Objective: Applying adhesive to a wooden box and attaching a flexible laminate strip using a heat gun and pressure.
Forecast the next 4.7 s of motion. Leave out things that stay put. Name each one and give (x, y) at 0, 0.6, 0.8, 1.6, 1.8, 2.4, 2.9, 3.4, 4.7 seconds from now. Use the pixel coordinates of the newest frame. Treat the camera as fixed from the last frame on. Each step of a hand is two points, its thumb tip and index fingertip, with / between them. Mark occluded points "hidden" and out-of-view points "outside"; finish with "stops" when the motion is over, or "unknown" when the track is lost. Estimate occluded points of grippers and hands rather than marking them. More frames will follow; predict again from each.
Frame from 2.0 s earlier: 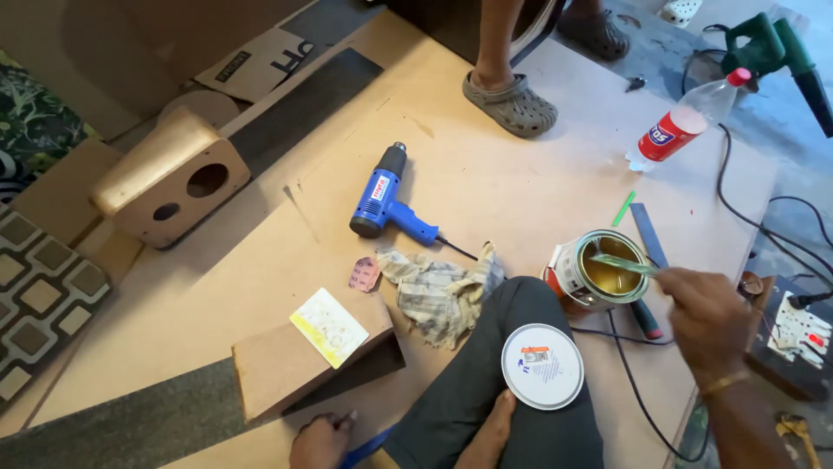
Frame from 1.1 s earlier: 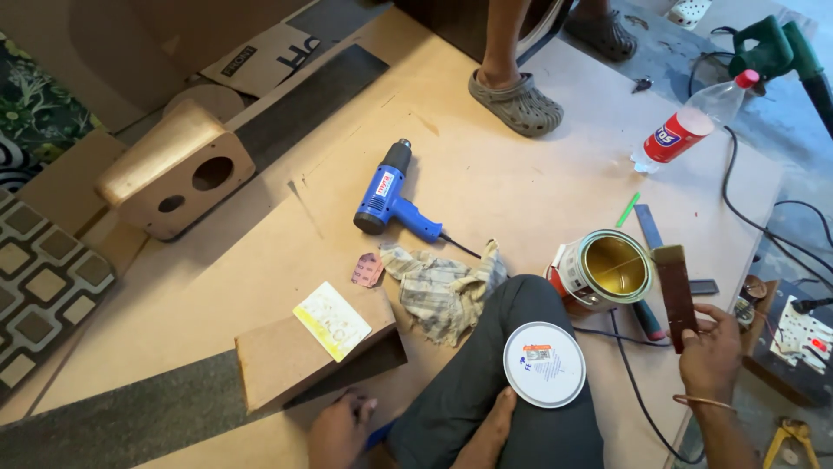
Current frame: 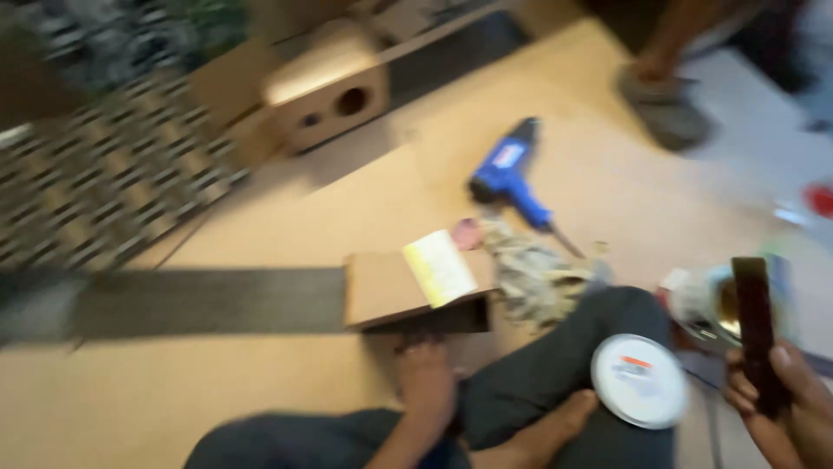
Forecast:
green patterned applicator stick: (756, 332) (393, 314) (418, 327) (467, 357) (609, 335) (767, 338) (766, 318) stops
round white can lid: (639, 380) (639, 380) (639, 380) (639, 380) (639, 380) (756, 336) (754, 324) stops
white spreader card with yellow edge: (440, 267) (440, 267) (440, 267) (440, 267) (440, 267) (440, 267) (440, 267) (432, 284) (314, 254)
left hand: (460, 374)/(438, 349) (439, 362)/(423, 334) (446, 377)/(432, 340) (461, 372)/(439, 334) (458, 370)/(441, 332) (466, 378)/(443, 339) (436, 386)/(417, 350) (437, 369)/(419, 343) (493, 428)/(470, 400)
right hand: (773, 346)/(740, 334) (406, 356)/(407, 324) (435, 370)/(430, 335) (493, 364)/(479, 394) (616, 381)/(614, 357) (695, 353)/(796, 335) (712, 317)/(750, 315) (442, 280)/(453, 261) (339, 267)/(328, 280)

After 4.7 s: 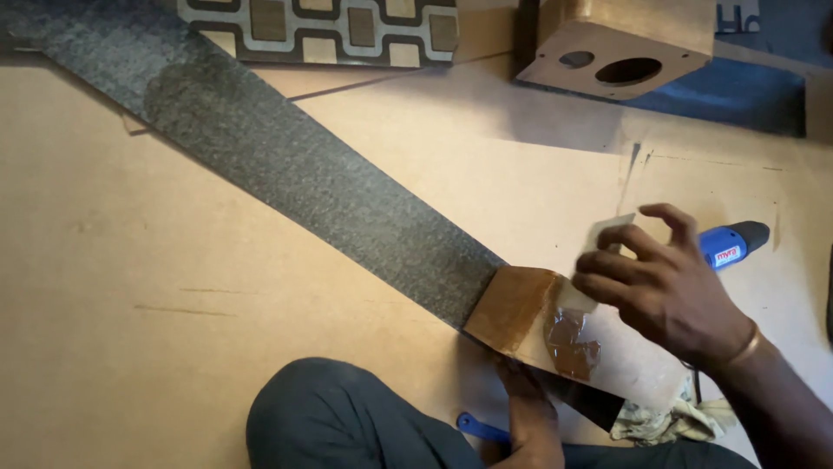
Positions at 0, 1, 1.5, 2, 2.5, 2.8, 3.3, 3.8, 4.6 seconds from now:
white spreader card with yellow edge: (599, 258) (660, 270) (633, 279) (607, 288) (586, 279) (688, 281) (689, 345) (742, 409) (710, 389)
left hand: outside/(529, 434) (530, 401)/(523, 361) (537, 404)/(529, 360) (527, 394)/(520, 357) (530, 398)/(526, 358) (531, 392)/(526, 356) stops
right hand: (595, 282)/(570, 286) (642, 287)/(630, 285) (522, 277)/(515, 279) (610, 315)/(577, 299) (598, 305)/(567, 295) (680, 309)/(655, 295) (682, 365)/(651, 345) (737, 421)/(758, 431) (711, 376)/(724, 372)

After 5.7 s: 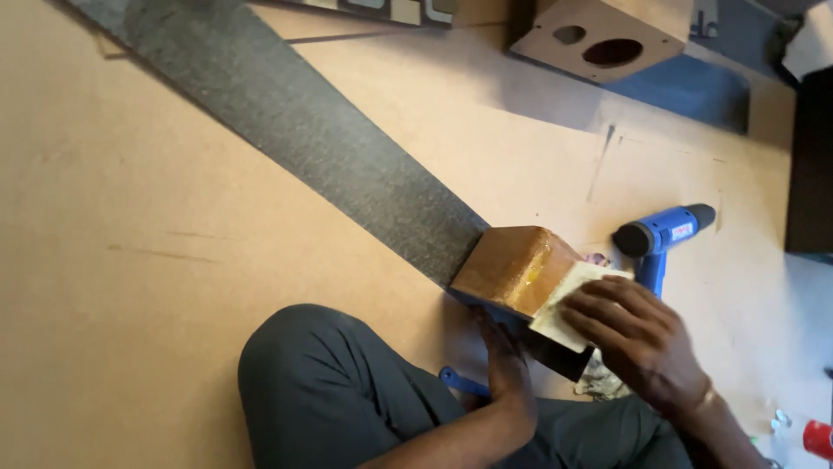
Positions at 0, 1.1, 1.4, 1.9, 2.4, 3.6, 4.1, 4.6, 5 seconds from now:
white spreader card with yellow edge: (577, 305) (496, 285) (472, 271) (521, 270) (620, 334) (713, 375) (647, 319) (541, 266) (574, 271)
left hand: (487, 375)/(511, 328) (517, 366)/(511, 325) (515, 368)/(512, 324) (494, 347)/(493, 320) (503, 358)/(502, 319) (506, 361)/(501, 326) (504, 362)/(502, 325) (508, 355)/(501, 319) (508, 366)/(505, 324)
right hand: (585, 326)/(564, 306) (506, 278)/(490, 279) (488, 257)/(472, 264) (538, 285)/(507, 284) (623, 359)/(612, 336) (722, 377)/(725, 361) (628, 317)/(642, 320) (561, 281)/(559, 281) (577, 289)/(567, 271)

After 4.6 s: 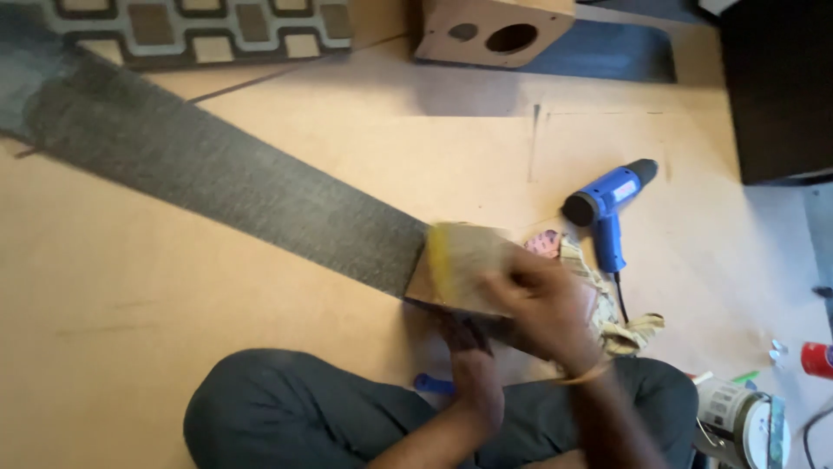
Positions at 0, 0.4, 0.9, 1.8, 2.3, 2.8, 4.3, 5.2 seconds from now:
white spreader card with yellow edge: (467, 266) (499, 263) (516, 236) (524, 267) (646, 310) (633, 321) (570, 313) (637, 325)
right hand: (487, 277)/(487, 276) (507, 280)/(492, 266) (528, 247)/(500, 241) (533, 297)/(506, 271) (661, 333)/(638, 310) (631, 340)/(624, 320) (575, 321)/(573, 324) (644, 322)/(638, 325)

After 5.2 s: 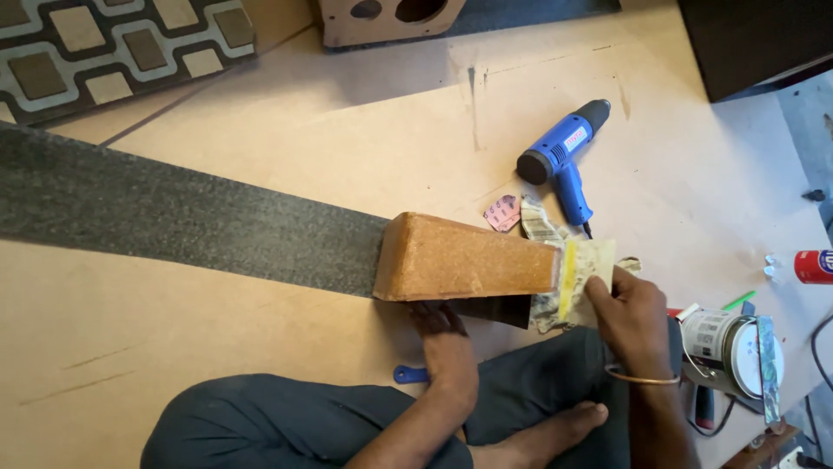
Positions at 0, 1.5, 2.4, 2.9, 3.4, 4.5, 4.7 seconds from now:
white spreader card with yellow edge: (586, 281) (608, 304) (441, 246) (516, 313) (477, 238) (407, 253) (440, 259)
left hand: (455, 337)/(442, 302) (449, 332)/(440, 302) (456, 326)/(441, 304) (443, 326)/(430, 295) (456, 317)/(432, 291) (450, 336)/(436, 301) (444, 333)/(431, 301)
right hand: (590, 278)/(588, 280) (606, 312)/(602, 307) (426, 290)/(431, 291) (509, 322)/(517, 317) (465, 262)/(474, 252) (420, 266)/(382, 260) (452, 275)/(414, 269)

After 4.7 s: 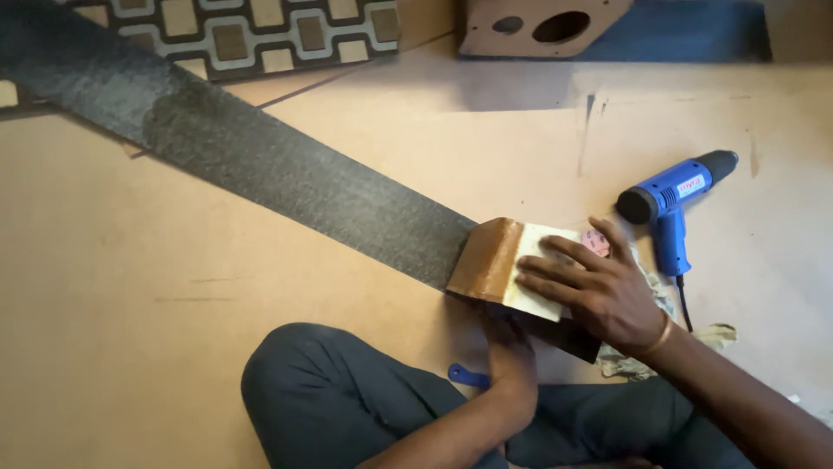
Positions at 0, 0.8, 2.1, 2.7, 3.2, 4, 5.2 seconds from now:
white spreader card with yellow edge: (541, 271) (704, 343) (535, 247) (745, 344) (762, 408) (637, 260) (540, 252)
left hand: (515, 348)/(508, 313) (510, 347)/(502, 311) (511, 353)/(506, 315) (507, 345)/(504, 310) (505, 342)/(510, 307) (500, 337)/(498, 303) (500, 349)/(498, 313)
right hand: (549, 289)/(514, 274) (707, 363)/(677, 341) (560, 264)/(523, 251) (761, 366)/(735, 337) (784, 427)/(767, 396) (656, 289)/(629, 268) (563, 271)/(518, 259)

